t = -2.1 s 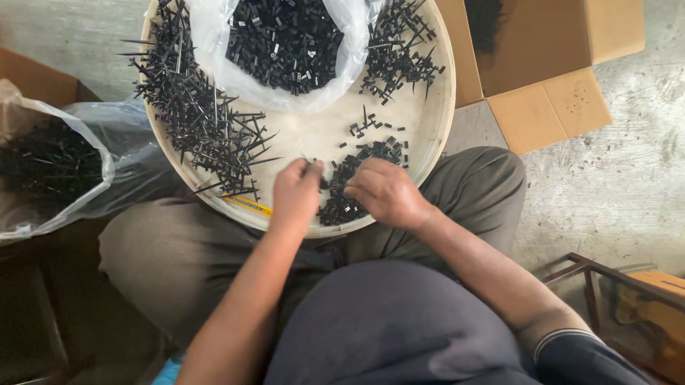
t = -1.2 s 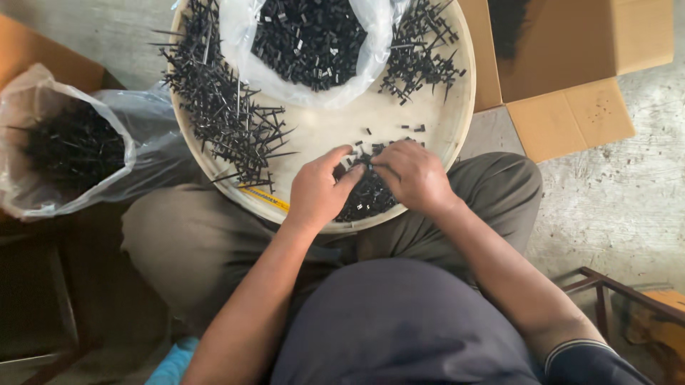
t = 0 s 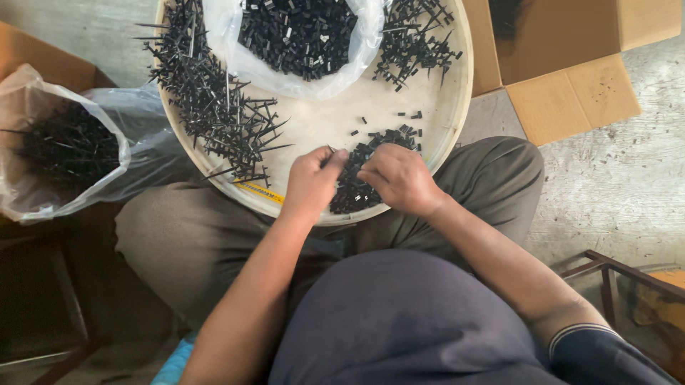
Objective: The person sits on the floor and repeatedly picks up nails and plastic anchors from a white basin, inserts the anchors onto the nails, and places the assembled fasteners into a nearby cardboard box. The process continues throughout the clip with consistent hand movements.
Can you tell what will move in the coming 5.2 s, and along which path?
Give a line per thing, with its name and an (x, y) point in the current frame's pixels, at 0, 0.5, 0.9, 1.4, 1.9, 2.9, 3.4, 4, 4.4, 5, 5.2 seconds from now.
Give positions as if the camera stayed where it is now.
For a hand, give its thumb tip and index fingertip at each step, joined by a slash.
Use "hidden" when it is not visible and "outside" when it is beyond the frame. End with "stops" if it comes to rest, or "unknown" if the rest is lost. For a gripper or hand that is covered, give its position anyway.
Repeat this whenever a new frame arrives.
bunch of black nails: hidden (328, 163) (334, 169) (347, 178) (346, 172) (325, 163) (317, 165) (330, 170) (322, 174) (340, 192) (347, 199)
left hand: (344, 152)/(343, 169) (348, 150)/(342, 153) (355, 158)/(344, 164) (365, 166)/(354, 167) (359, 160)/(347, 163) (319, 141)/(323, 158) (330, 146)/(330, 147) (335, 160)/(344, 152) (341, 170)/(348, 175) (364, 213)/(352, 207) (382, 226)/(366, 220)
right hand: (363, 175)/(375, 174) (358, 181)/(358, 161) (369, 160)/(367, 158) (374, 144)/(373, 159) (361, 172)/(364, 168) (374, 179)/(374, 170) (387, 101)/(385, 77) (412, 150)/(412, 138) (395, 206)/(388, 201) (370, 179)/(364, 166) (364, 179)/(354, 173)

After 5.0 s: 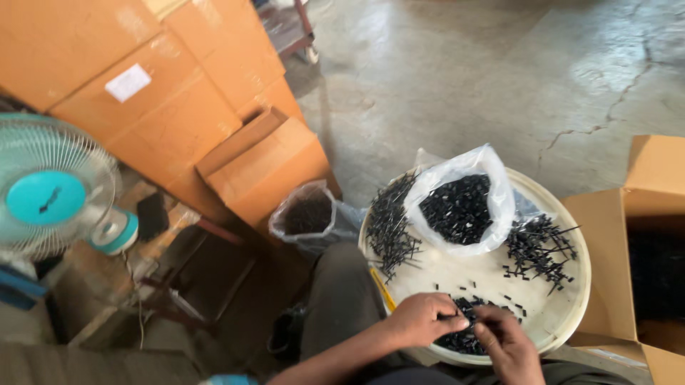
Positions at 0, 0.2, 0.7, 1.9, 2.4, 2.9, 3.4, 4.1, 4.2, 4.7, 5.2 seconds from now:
bunch of black nails: (451, 316) (455, 321) (464, 334) hidden hidden hidden (459, 319) (424, 297) (423, 292) (411, 250) hidden
left hand: (464, 327)/(457, 324) (474, 333)/(463, 328) (466, 330)/(477, 326) (476, 324)/(474, 327) (476, 320)/(473, 316) (459, 296)/(458, 291) (474, 313)/(474, 306) (426, 285)/(430, 291) (420, 279)/(424, 284) (420, 263)/(411, 239) (433, 271)/(419, 239)
right hand: (478, 332)/(477, 320) (473, 334)/(466, 327) (490, 328)/(493, 337) (509, 329)/(496, 325) (490, 326)/(487, 329) (489, 313)/(485, 309) (502, 319)/(492, 328) (482, 328)/(484, 333) (510, 320)/(504, 329) (568, 308)/(562, 316) (564, 308)/(571, 313)

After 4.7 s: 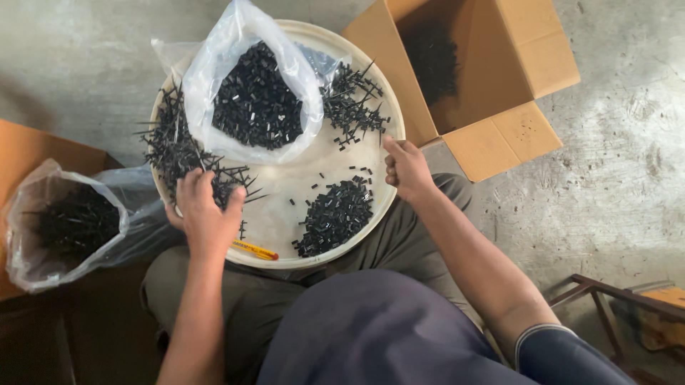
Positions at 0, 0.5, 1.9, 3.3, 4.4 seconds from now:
left hand: (240, 194)/(210, 176) (254, 204)/(210, 183) (325, 222)/(319, 219) (306, 207)/(298, 222) (296, 209)/(295, 229)
right hand: (384, 139)/(383, 148) (382, 141)/(388, 139) (338, 188)/(341, 203) (344, 204)/(341, 208) (325, 233)/(332, 231)

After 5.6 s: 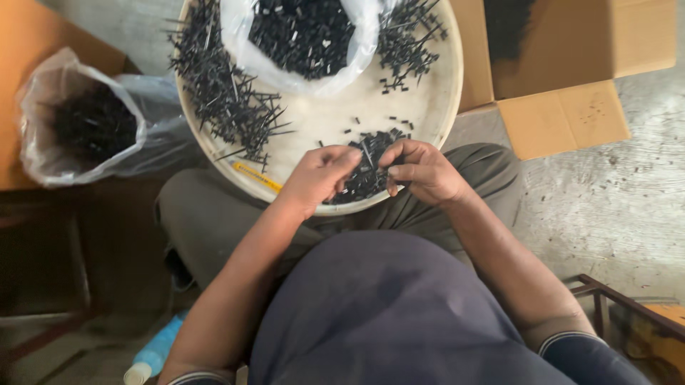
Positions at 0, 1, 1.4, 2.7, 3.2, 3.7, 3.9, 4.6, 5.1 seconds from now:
bunch of black nails: (348, 171) (327, 159) (319, 154) hidden (324, 181) (298, 182) (306, 180) hidden hidden
left hand: (354, 155)/(357, 164) (363, 161)/(356, 157) (338, 142)/(330, 168) (363, 163)/(347, 170) (324, 153)/(325, 168) (302, 156)/(299, 161) (328, 157)/(322, 168) (378, 138)/(373, 139) (393, 126)/(394, 123)
right hand: (394, 169)/(388, 160) (377, 158)/(374, 167) (375, 164)/(382, 163) (373, 164)/(366, 174) (359, 187)/(368, 183) (400, 96)/(405, 74) (395, 89)/(393, 85) (328, 143)/(322, 126) (303, 147)/(297, 143)

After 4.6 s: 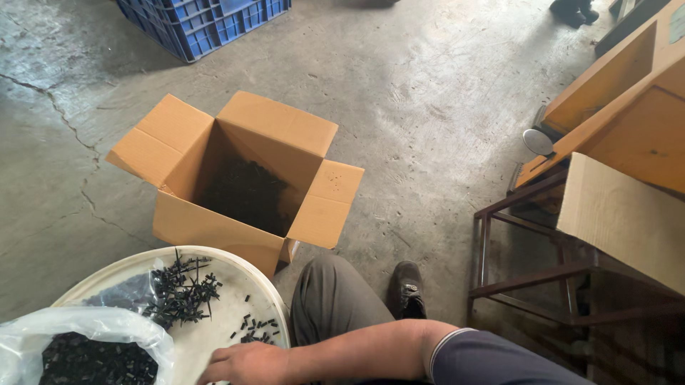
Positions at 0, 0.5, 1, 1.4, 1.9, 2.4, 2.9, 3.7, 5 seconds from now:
left hand: (245, 358)/(243, 361) (245, 340)/(243, 337) outside outside outside (243, 384)/outside (252, 383)/outside outside outside
right hand: outside/(212, 384) outside (265, 336)/(261, 344) outside/(264, 375) (253, 374)/(251, 370) (262, 340)/(268, 350) (268, 384)/(278, 384) (264, 317)/(267, 319) (241, 260)/(247, 252)

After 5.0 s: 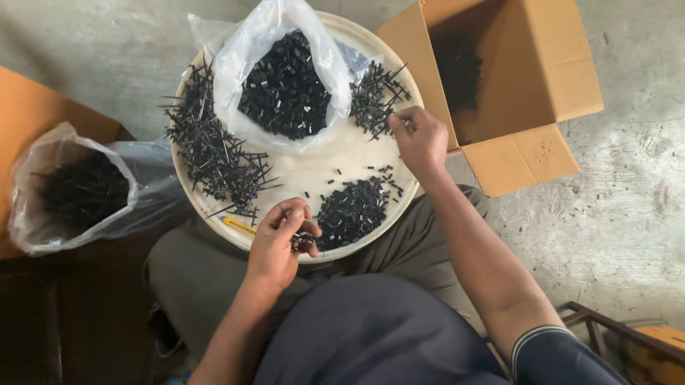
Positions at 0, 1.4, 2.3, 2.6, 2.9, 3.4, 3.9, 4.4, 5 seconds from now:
bunch of black nails: (301, 241) (332, 233) (304, 221) (295, 217) (302, 220) (298, 222) (294, 225) (290, 227) (293, 231)
handful of black nails with anchors: hidden hidden hidden (371, 213) (353, 218) (357, 220) (368, 204) (379, 189) (368, 114)
left hand: (298, 213)/(304, 209) (340, 225)/(333, 220) (329, 215)/(325, 218) (308, 203)/(311, 218) (320, 207)/(316, 220) (334, 220)/(325, 223) (316, 212)/(305, 226) (277, 207)/(282, 207) (298, 210)/(304, 212)
right hand: (387, 125)/(395, 125) (342, 200)/(351, 217) (337, 219)/(345, 219) (357, 196)/(360, 201) (348, 204)/(341, 202) (348, 195)/(349, 208) (328, 230)/(334, 231) (389, 176)/(381, 176) (353, 158)/(362, 163)

